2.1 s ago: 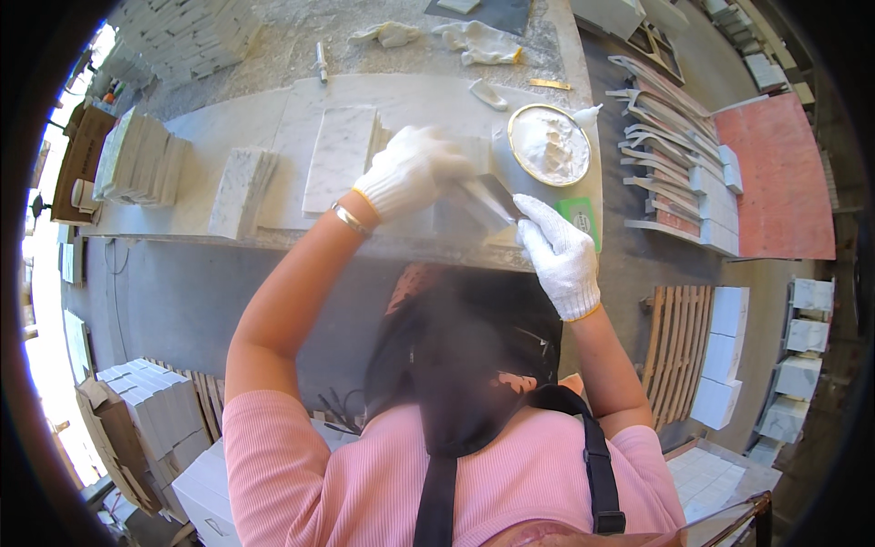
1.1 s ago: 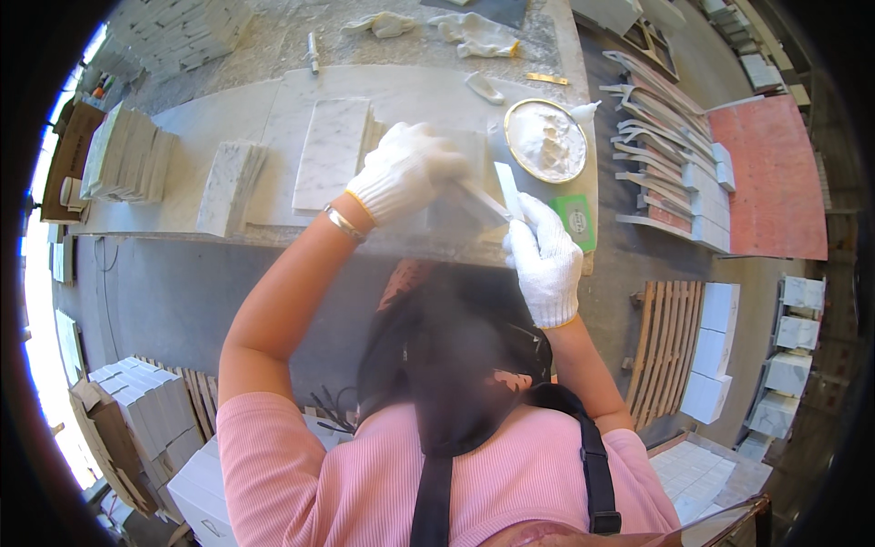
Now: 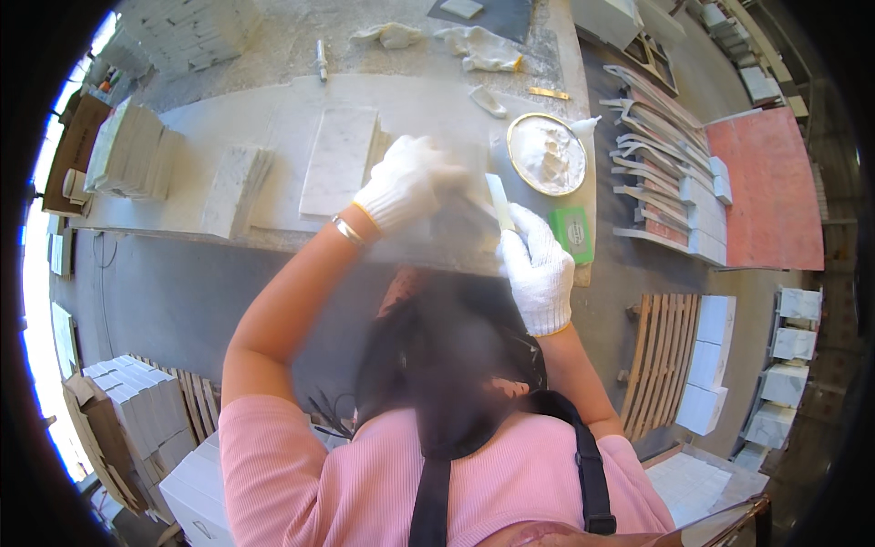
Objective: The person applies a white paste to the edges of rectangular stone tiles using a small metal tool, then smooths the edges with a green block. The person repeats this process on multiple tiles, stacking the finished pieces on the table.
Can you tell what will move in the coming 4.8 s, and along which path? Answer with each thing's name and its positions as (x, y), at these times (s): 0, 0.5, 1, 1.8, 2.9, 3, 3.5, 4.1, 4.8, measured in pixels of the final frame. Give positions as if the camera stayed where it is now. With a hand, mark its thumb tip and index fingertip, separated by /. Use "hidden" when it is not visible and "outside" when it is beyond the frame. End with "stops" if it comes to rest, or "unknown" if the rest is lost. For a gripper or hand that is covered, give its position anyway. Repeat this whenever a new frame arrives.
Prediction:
small metal scraper blade: (499, 202) (540, 230) (528, 230) (550, 239) (488, 240) (491, 231) (519, 228) (583, 230) (535, 217)
white rectangular marble tile: (462, 208) (462, 225) (443, 152) (468, 217) (462, 221) (461, 221) (475, 229) (535, 222) (531, 215)
left hand: (442, 190)/(462, 188) (450, 246)/(455, 227) (434, 166)/(424, 155) (455, 242)/(474, 212) (453, 257)/(455, 187) (450, 256)/(454, 186) (470, 253)/(484, 189) (543, 266)/(565, 179) (550, 250)/(547, 174)
right hand: (509, 236)/(512, 210) (549, 259)/(550, 233) (534, 246)/(523, 236) (561, 259)/(553, 257) (508, 255)/(507, 238) (507, 252)/(506, 234) (521, 251)/(519, 231) (597, 255)/(599, 230) (565, 237)/(558, 213)

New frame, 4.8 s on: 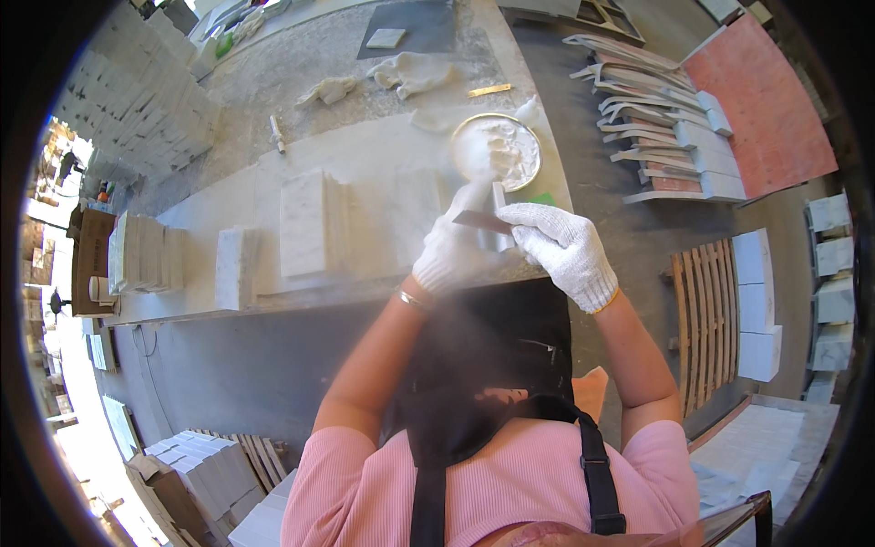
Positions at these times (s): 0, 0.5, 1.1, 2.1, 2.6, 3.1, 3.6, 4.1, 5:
small metal scraper blade: (484, 222) (475, 224) (489, 224) (494, 216) (492, 220) (493, 216) (500, 219) (496, 214) (516, 219)
left hand: (519, 247)/(494, 174) (521, 248)/(493, 173) (523, 250)/(490, 173) (517, 254)/(473, 168) (517, 259)/(476, 167) (519, 244)/(465, 175) (519, 245)/(460, 183) stops
right hand: (520, 232)/(506, 211) (515, 231)/(497, 211) (528, 234)/(511, 211) (533, 229)/(519, 209) (534, 232)/(518, 212) (528, 234)/(517, 210) (532, 243)/(525, 216) (523, 235)/(517, 208) (544, 246)/(543, 217)

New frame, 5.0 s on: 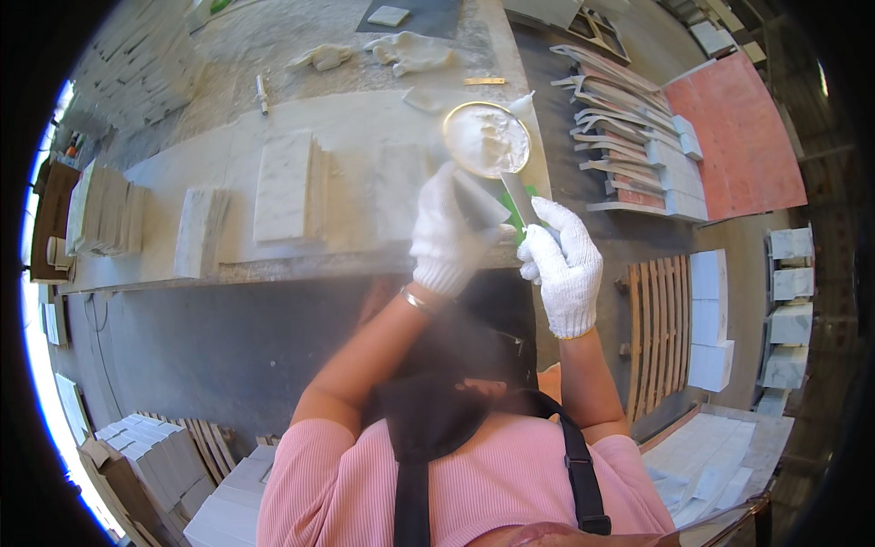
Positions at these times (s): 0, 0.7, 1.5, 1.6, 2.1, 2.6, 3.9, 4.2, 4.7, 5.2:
small metal scraper blade: (520, 200) (563, 210) (548, 234) (567, 206) (502, 158) (509, 163) stops
white rectangular marble tile: (479, 201) (480, 203) (482, 299) (477, 296) (430, 276) (378, 257) (531, 237) stops
green sanding block: (520, 213) (520, 213) (520, 213) (520, 213) (520, 213) (529, 212) (581, 222) (588, 232) (580, 223) (591, 226)
left hand: (500, 225)/(448, 164) (506, 243)/(457, 163) (463, 234)/(489, 245) (473, 254)/(495, 252) (444, 259)/(444, 238) (408, 233)/(410, 216) (524, 266)/(538, 218) unknown
right hand: (534, 233)/(534, 205) (557, 239)/(561, 218) (565, 253)/(562, 252) (576, 230)/(573, 223) (510, 163)/(512, 158) (515, 224)/(547, 184) (566, 233)/(578, 216) (582, 238)/(582, 222) (565, 237)/(579, 218) (582, 230)/(583, 216)

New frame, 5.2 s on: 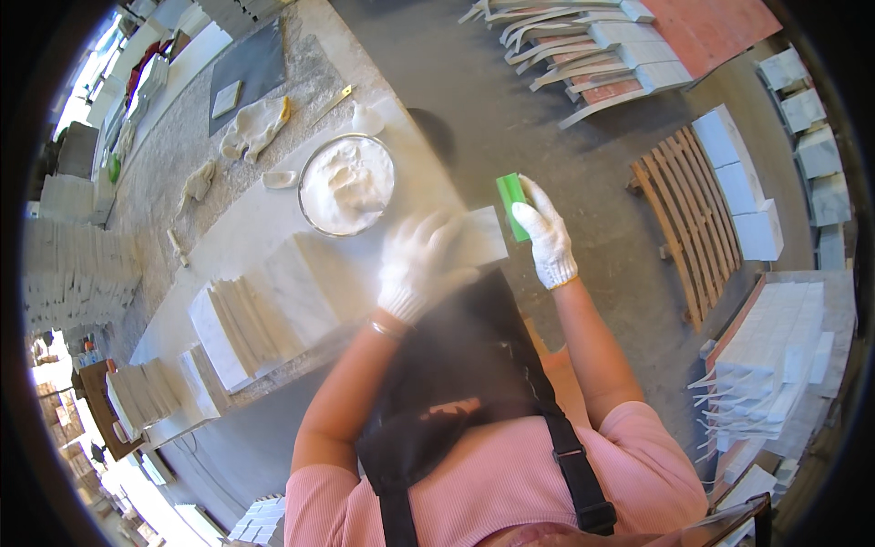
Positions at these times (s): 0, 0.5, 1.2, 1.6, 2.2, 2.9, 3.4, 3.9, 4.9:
green sanding block: (514, 206) (507, 231) (511, 240) (511, 240) (504, 208) (511, 216) (527, 226) (503, 231) (515, 248)
left hand: (467, 273)/(457, 218) (469, 272)/(457, 220) (469, 271)/(456, 220) (466, 271)/(458, 217) (468, 272)/(455, 218) (468, 271)/(460, 218) (458, 245)/(455, 208) (474, 241)/(462, 194) (472, 242)/(463, 193)
right hand: (514, 207)/(517, 180) (504, 233)/(517, 194) (508, 246)/(519, 204) (507, 250)/(521, 206) (504, 215)/(513, 183) (511, 217)/(522, 186) (545, 227)/(520, 202) (505, 240)/(504, 199) (519, 254)/(509, 215)

